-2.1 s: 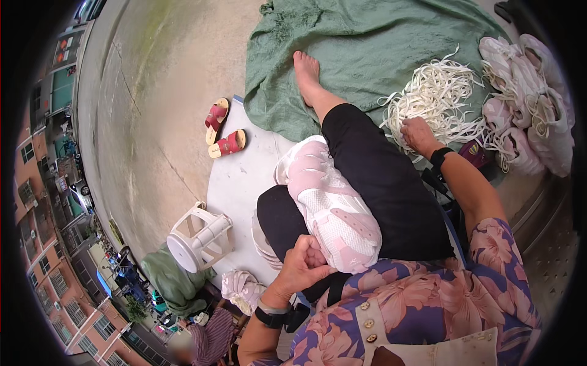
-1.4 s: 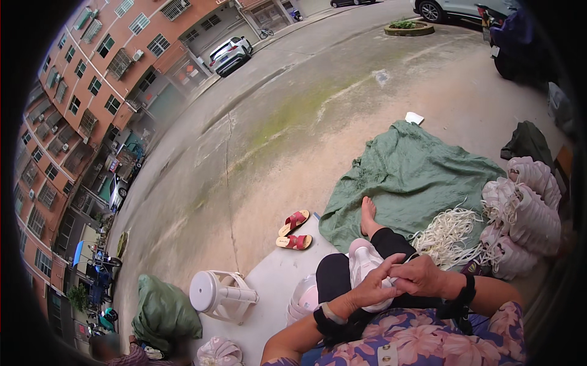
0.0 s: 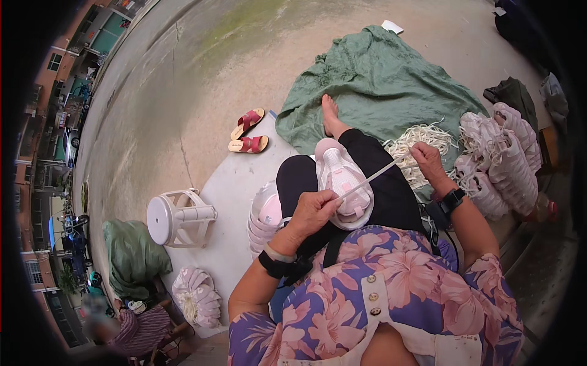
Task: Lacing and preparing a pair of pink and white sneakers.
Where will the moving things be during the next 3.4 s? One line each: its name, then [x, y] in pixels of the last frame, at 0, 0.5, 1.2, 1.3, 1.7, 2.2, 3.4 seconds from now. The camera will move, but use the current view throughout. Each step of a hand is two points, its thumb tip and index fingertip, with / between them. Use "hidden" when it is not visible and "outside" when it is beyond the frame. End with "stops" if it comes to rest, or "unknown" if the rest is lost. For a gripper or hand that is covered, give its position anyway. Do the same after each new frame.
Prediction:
white shoelace: [369, 179] [350, 184] [340, 176] [339, 173] [338, 173] [338, 172] [334, 176]
left hand: [339, 202]/[337, 205] [350, 190]/[349, 187] [340, 180]/[335, 179] [336, 177]/[329, 176] [335, 176]/[328, 177] [335, 175]/[328, 176] [333, 180]/[328, 178]
right hand: [411, 149]/[414, 153] [351, 186]/[348, 182] [350, 177]/[349, 176] [352, 171]/[350, 169] [349, 168]/[348, 166] [347, 168]/[348, 167] [341, 173]/[343, 172]

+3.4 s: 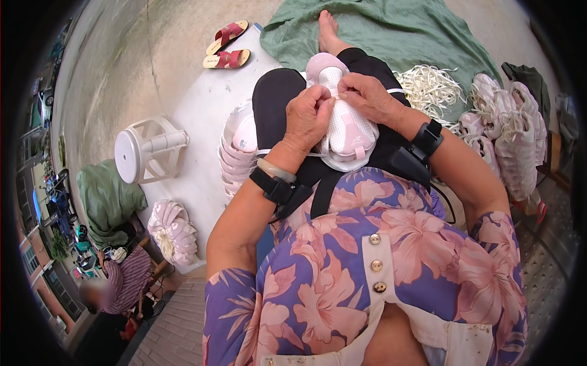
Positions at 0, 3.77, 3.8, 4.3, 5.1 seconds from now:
pink and white sneaker: [341, 114] [350, 109] stops
left hand: [331, 103]/[326, 99] [327, 117]/[331, 113] [338, 118]/[344, 112] [334, 115]/[343, 96] [332, 115]/[342, 98]
right hand: [343, 95]/[345, 95] [365, 88]/[369, 95] [360, 88]/[364, 94] [349, 84]/[351, 85] [347, 90]/[348, 87]

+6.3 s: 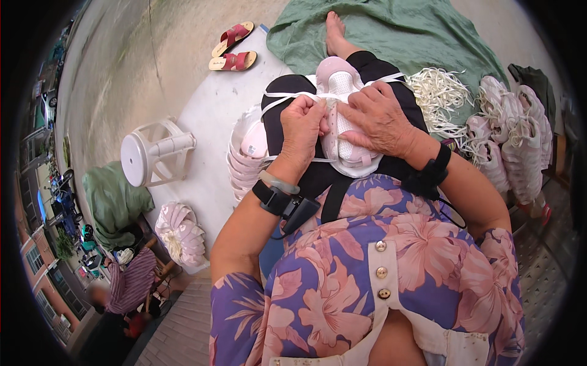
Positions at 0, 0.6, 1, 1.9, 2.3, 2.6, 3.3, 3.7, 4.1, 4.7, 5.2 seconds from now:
pink and white sneaker: [341, 117] [343, 118] [341, 121] [347, 118] [346, 119] [350, 119] [345, 117] [349, 117] [345, 115] [340, 133] [347, 116]
white shoelace: [317, 96] [323, 96] [326, 97] [324, 84] [325, 90] [325, 86] [327, 92] [333, 100] [328, 97] [323, 94] [353, 95]
left hand: [325, 102]/[324, 108] [327, 101]/[325, 110] [331, 104]/[324, 111] [338, 107]/[324, 92] [335, 117]/[327, 106] [331, 114]/[322, 103] [327, 114]/[320, 105] [328, 120]/[324, 111] [320, 115]/[326, 102] [324, 109]/[324, 104] [327, 112]/[324, 103]
right hand: [346, 136]/[345, 109] [349, 135]/[346, 110] [351, 133]/[346, 108] [345, 114]/[340, 93] [348, 128]/[341, 104] [347, 125]/[342, 100] [335, 112]/[339, 94] [339, 113]/[343, 97] [338, 108]/[342, 94] [332, 110]/[333, 110] [490, 154]/[494, 158]

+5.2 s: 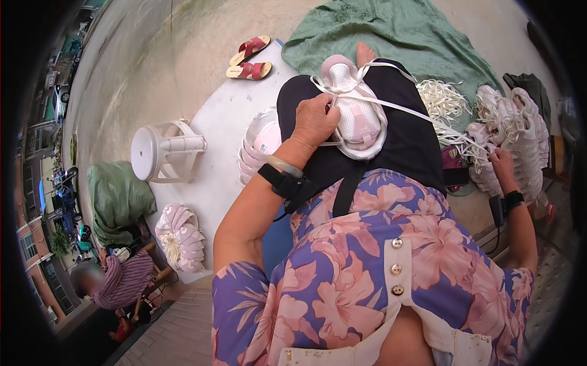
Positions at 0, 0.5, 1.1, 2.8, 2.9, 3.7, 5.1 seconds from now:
pink and white sneaker: [353, 108] [352, 107] [352, 108] [357, 106] [357, 107] [363, 115] [358, 104]
white shoelace: [358, 97] [349, 92] [340, 93] [362, 97] [362, 97] [373, 99] [359, 89]
left hand: [335, 106]/[333, 100] [330, 88]/[332, 79] [306, 74]/[309, 69] [356, 98]/[333, 64] [355, 98]/[333, 63] [359, 95]/[357, 95] [342, 107]/[333, 109]
right hand: [488, 150]/[492, 154] [388, 108]/[390, 96] [390, 145]/[394, 139] [374, 104]/[363, 83] [373, 104]/[364, 84] [370, 99]/[365, 92] [389, 69]/[386, 66]

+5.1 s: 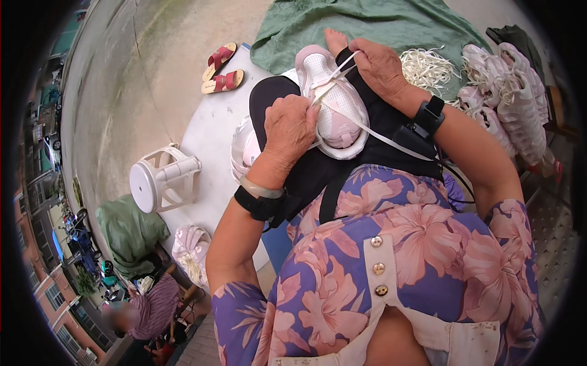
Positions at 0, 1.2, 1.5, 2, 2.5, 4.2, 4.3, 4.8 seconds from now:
white shoelace: [330, 84] [320, 107] [327, 97] [327, 82] [318, 94] [279, 108] [311, 90] [302, 98]
left hand: [315, 107]/[306, 111] [283, 175]/[278, 172] [313, 119]/[301, 111] [301, 77]/[300, 81] [274, 130]/[276, 130] [152, 241]/[155, 246] [154, 217]/[156, 223] [158, 237]/[159, 238]
right hand: [358, 54]/[355, 51] [345, 101]/[346, 81] [346, 100]/[345, 81] [345, 102]/[348, 87] [352, 103]/[354, 83] [303, 40]/[301, 34] [335, 34]/[335, 31] [327, 34]/[327, 31]

